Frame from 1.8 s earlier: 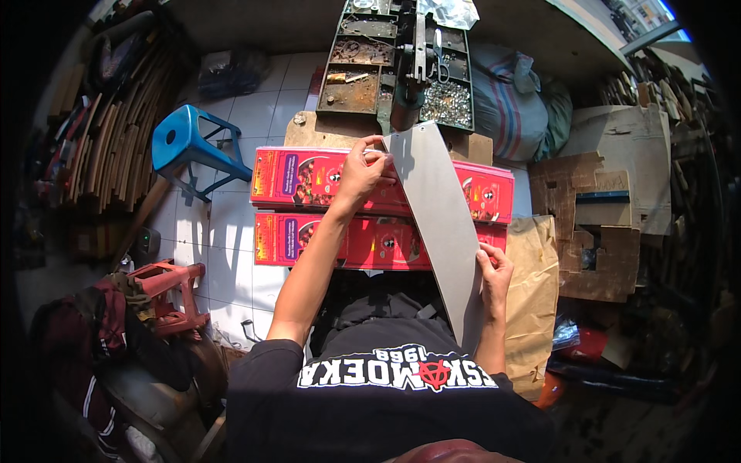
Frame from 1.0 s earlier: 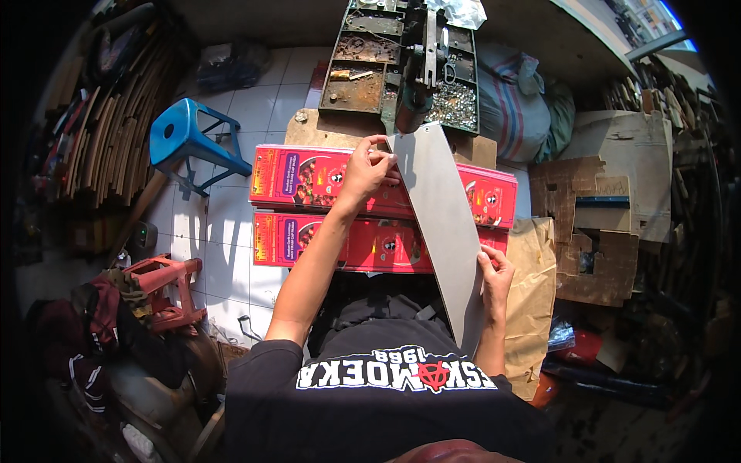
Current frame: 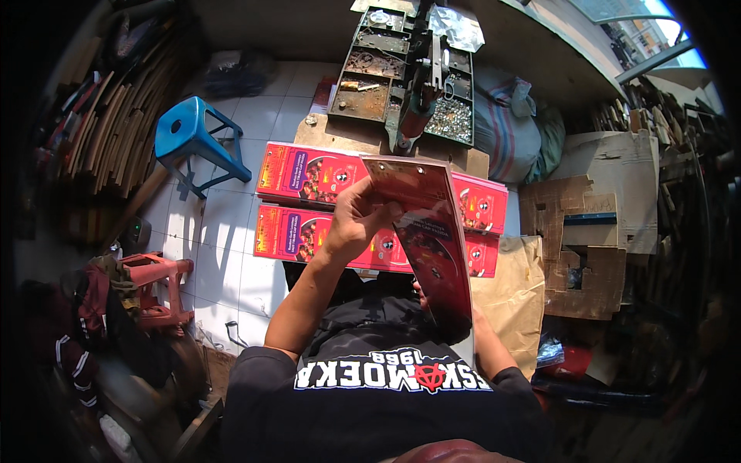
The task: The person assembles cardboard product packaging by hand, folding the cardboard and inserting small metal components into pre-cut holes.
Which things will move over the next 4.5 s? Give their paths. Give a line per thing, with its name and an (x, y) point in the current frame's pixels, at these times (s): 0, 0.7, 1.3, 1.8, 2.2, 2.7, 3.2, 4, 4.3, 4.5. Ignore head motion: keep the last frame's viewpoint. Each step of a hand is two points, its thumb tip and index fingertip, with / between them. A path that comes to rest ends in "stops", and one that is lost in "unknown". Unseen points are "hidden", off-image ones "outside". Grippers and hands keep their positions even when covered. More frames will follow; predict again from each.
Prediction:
red printed cardboard strip with grey back: (433, 249) (416, 233) (385, 258) (389, 222) (388, 206) (389, 189) (385, 183) stops
left hand: (398, 207)/(402, 180) (375, 187)/(374, 168) (287, 212)/(295, 213) (239, 212)/(248, 209) (276, 215)/(249, 190) (273, 201)/(261, 180) (345, 172)/(344, 158) (349, 161)/(345, 151) (344, 152)/(340, 139) (451, 189)/(461, 176)
right hand: (434, 288)/(419, 289) (457, 261)/(459, 253) (430, 263)/(429, 254) (518, 236)/(519, 230) (476, 246)/(489, 232) (477, 232)/(487, 221) (460, 205)/(462, 199) (460, 163)/(461, 155) stops

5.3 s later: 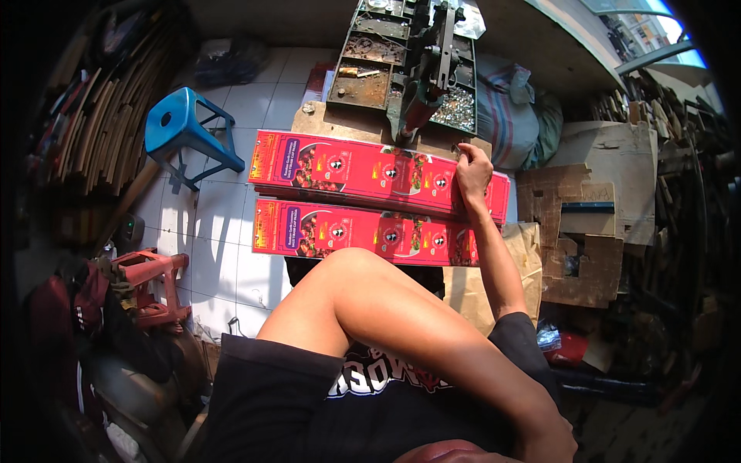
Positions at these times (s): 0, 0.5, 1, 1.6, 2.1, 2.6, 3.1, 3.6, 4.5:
left hand: outside (529, 458)/(548, 448) (342, 225)/(343, 216) (383, 208)/(382, 180) (284, 188)/(275, 162) (248, 228)/(243, 225) (259, 234)/(252, 227) (258, 232)/(250, 225) (244, 237)/(248, 208)
right hand: (465, 153)/(462, 146) (476, 151)/(476, 144) (509, 215)/(512, 210) (444, 202)/(447, 196) (445, 202)/(447, 195) (508, 238)/(515, 233) (502, 247)/(509, 242) (508, 244)/(512, 239) (514, 258)/(516, 258)

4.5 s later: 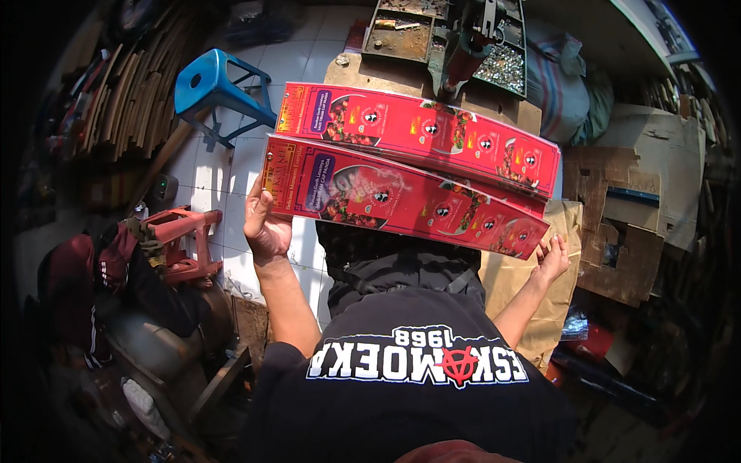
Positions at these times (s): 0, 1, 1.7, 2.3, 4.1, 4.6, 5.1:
red printed cardboard strip with grey back: (423, 206) (441, 228) (436, 240) (418, 240) (442, 215) (445, 215) (448, 220)
left hand: (264, 193)/(271, 162) (367, 181)/(387, 149) (391, 198)/(392, 148) (401, 207)/(393, 158) (400, 190)/(390, 152) (395, 192)/(397, 160) (400, 199)/(392, 158)
right hand: (556, 236)/(558, 235) (446, 188)/(450, 162) (429, 177)/(440, 150) (430, 190)/(430, 165) (446, 174)/(455, 152) (419, 195)/(425, 176) (421, 200)/(420, 184)

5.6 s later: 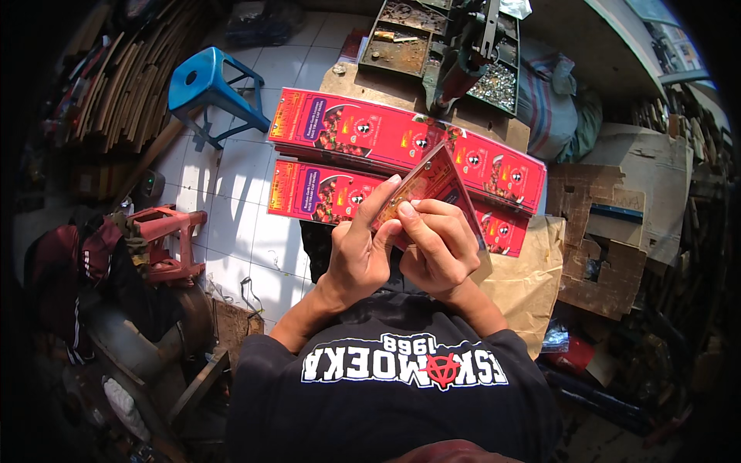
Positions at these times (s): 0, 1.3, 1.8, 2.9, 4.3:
red printed cardboard strip with grey back: (437, 234) (434, 239) (433, 235) (444, 230) (489, 258)
left hand: (393, 219)/(391, 176) (394, 227)/(392, 184) (382, 211)/(382, 175) (396, 203)/(400, 163) (482, 229)/(491, 215)
right hand: (411, 225)/(405, 206) (400, 229)/(399, 214) (402, 211)/(403, 198) (462, 231)/(463, 208) (471, 249)/(456, 235)

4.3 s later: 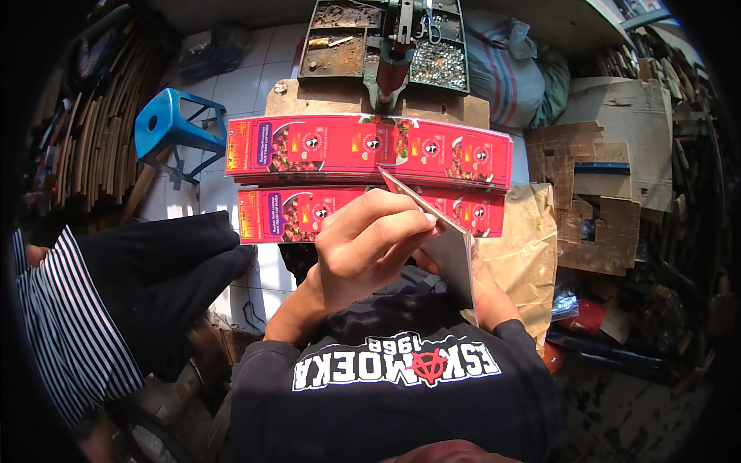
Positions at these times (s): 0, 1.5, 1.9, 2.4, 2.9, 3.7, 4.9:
red printed cardboard strip with grey back: (453, 252) (442, 262) (440, 260) (429, 250) (463, 237) (443, 249) (396, 213)
left hand: (429, 228)/(429, 215) (417, 231)/(417, 224) (424, 230)/(407, 232) (403, 216)/(382, 199) (390, 224)/(394, 217) (395, 204)/(379, 182) (383, 239)/(352, 160)
right hand: (440, 243)/(422, 231) (444, 259)/(423, 246) (442, 259)/(421, 244) (446, 240)/(433, 222) (482, 228)/(484, 203) (463, 239)/(461, 215) (417, 251)/(403, 242)

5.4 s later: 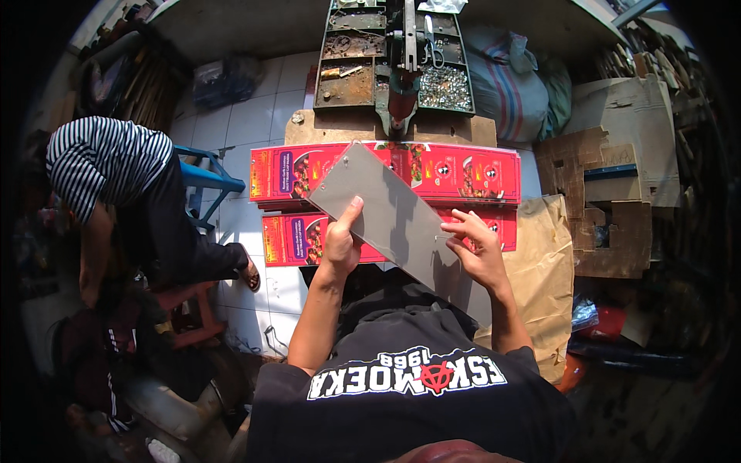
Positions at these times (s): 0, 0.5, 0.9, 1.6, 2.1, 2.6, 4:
red printed cardboard strip with grey back: (411, 231) (440, 217) (438, 203) (440, 205) (446, 217) (457, 229) (451, 199)
left hand: (356, 198)/(369, 189) (383, 169)/(373, 161) (386, 155)/(372, 145) (386, 152)/(372, 138) (391, 168)/(381, 153) (398, 201)/(410, 160) (399, 146)/(385, 126)
right hand: (450, 247)/(444, 231) (477, 243)/(473, 229) (477, 229)/(473, 217) (474, 228)/(469, 216) (485, 250)/(482, 234) (509, 272)/(504, 255) (478, 226)/(477, 212)

